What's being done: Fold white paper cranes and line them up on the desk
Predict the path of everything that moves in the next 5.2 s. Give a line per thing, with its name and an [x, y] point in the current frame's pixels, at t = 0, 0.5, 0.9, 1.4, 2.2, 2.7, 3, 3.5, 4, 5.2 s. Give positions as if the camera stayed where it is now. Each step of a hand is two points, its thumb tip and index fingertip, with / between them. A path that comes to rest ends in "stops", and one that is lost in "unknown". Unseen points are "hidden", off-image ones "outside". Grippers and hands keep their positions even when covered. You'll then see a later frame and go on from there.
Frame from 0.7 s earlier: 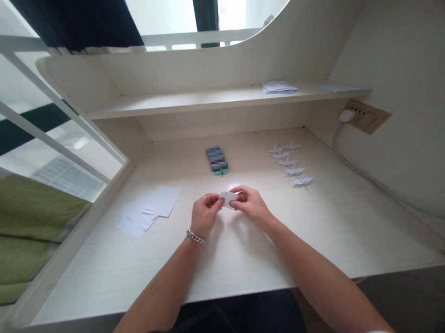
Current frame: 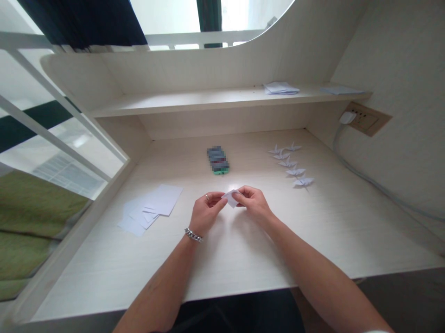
folded white origami paper: [232, 198] [228, 198] [228, 196] [225, 196] [226, 199] [228, 195] [229, 200] [226, 208] [225, 205] [226, 202]
left hand: [226, 198]/[225, 195] [222, 195]/[222, 194] [227, 196]/[225, 192] [227, 197]/[225, 193] [227, 198]/[227, 194] [224, 197]/[223, 189] [228, 202]/[224, 187] [232, 207]/[230, 199] [227, 198]/[229, 201] [226, 206]/[228, 192]
right hand: [232, 194]/[234, 198] [232, 196]/[231, 196] [230, 198]/[228, 194] [229, 200]/[226, 197] [232, 199]/[225, 198] [236, 192]/[231, 189] [234, 194]/[232, 193] [231, 200]/[230, 201] [231, 199]/[230, 201] [232, 202]/[227, 196]

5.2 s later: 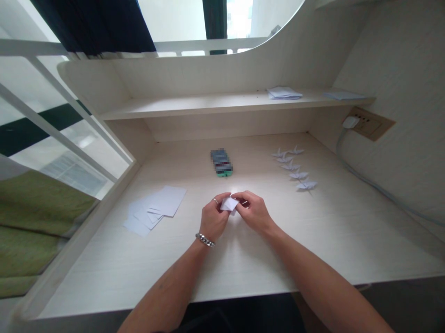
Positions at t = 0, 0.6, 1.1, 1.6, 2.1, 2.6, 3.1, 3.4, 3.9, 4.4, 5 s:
left hand: [229, 208]/[231, 195] [233, 201]/[232, 196] [233, 205]/[234, 195] [235, 205]/[233, 195] [227, 204]/[227, 192] [226, 205]/[225, 192] [223, 207]/[224, 191] [227, 207]/[227, 193] [228, 211]/[232, 197] [237, 205]/[236, 205] [235, 204]/[233, 199]
right hand: [236, 204]/[230, 199] [234, 202]/[231, 200] [232, 204]/[231, 201] [234, 201]/[233, 200] [228, 204]/[230, 210] [228, 206]/[231, 213] [227, 215]/[231, 217] [233, 200]/[235, 200] [234, 204]/[232, 201] [233, 203]/[230, 201] [236, 197]/[234, 195]

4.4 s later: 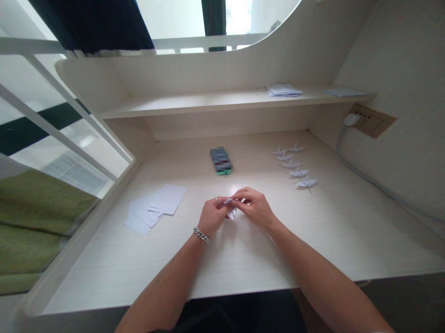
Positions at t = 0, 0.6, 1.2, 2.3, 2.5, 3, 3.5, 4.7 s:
folded white origami paper: [230, 205] [228, 203] [227, 205] [232, 199] [231, 198] [233, 201] [231, 201] [236, 215]
left hand: [237, 203]/[235, 204] [234, 202]/[232, 198] [232, 205]/[231, 197] [229, 197]/[231, 195] [226, 195]/[230, 194] [233, 201]/[233, 198] [232, 200]/[229, 201] [239, 212]/[235, 213]

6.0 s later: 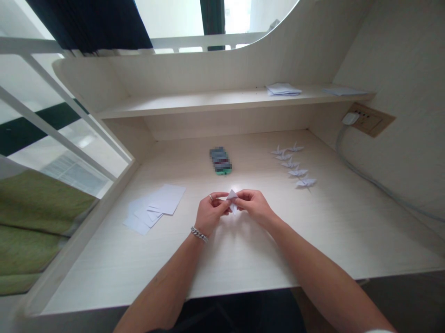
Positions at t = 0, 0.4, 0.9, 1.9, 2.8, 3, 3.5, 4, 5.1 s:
folded white origami paper: [232, 200] [233, 199] [233, 195] [236, 193] [239, 192] [236, 195] [238, 194] [236, 196] [232, 203]
right hand: [232, 200]/[231, 201] [231, 198]/[232, 199] [233, 195]/[233, 196] [236, 190]/[242, 191] [239, 189]/[245, 189] [236, 191]/[242, 192] [238, 191]/[243, 191] [235, 193]/[239, 194] [233, 201]/[232, 195]

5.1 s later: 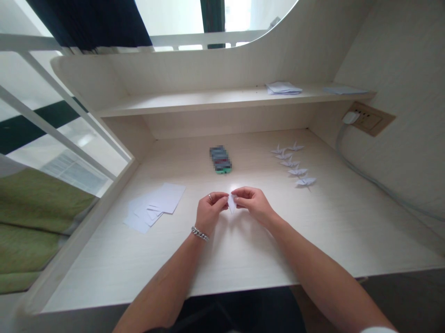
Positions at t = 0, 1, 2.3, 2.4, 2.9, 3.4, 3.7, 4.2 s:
right hand: [233, 199]/[232, 194] [226, 205]/[231, 210] [231, 200]/[233, 204] [232, 200]/[232, 205] [233, 199]/[235, 204] [233, 199]/[235, 202] [233, 198]/[234, 201] [230, 202]/[232, 207]

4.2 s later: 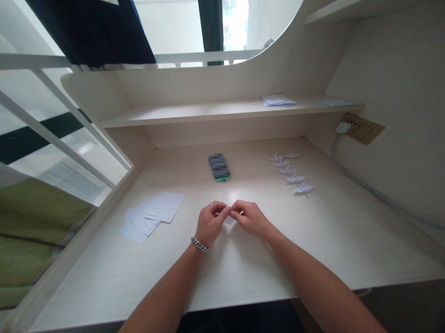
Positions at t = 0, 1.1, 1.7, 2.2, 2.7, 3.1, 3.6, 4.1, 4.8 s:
folded white origami paper: [229, 217] [227, 210] [226, 204] [226, 204] [225, 203] [225, 204] [227, 205] [231, 209] [233, 215]
left hand: [230, 207]/[228, 210] [223, 200]/[222, 203] [229, 207]/[228, 199] [229, 207]/[228, 201] [230, 207]/[229, 202] [227, 206]/[223, 207] [225, 204]/[224, 206] [232, 208]/[226, 204] [232, 211]/[228, 204]
right hand: [229, 211]/[231, 216] [231, 206]/[232, 210] [231, 204]/[229, 200] [231, 204]/[228, 201] [229, 206]/[229, 205] [227, 211]/[225, 208] [229, 207]/[228, 205] [230, 206]/[233, 201] [231, 204]/[232, 207]

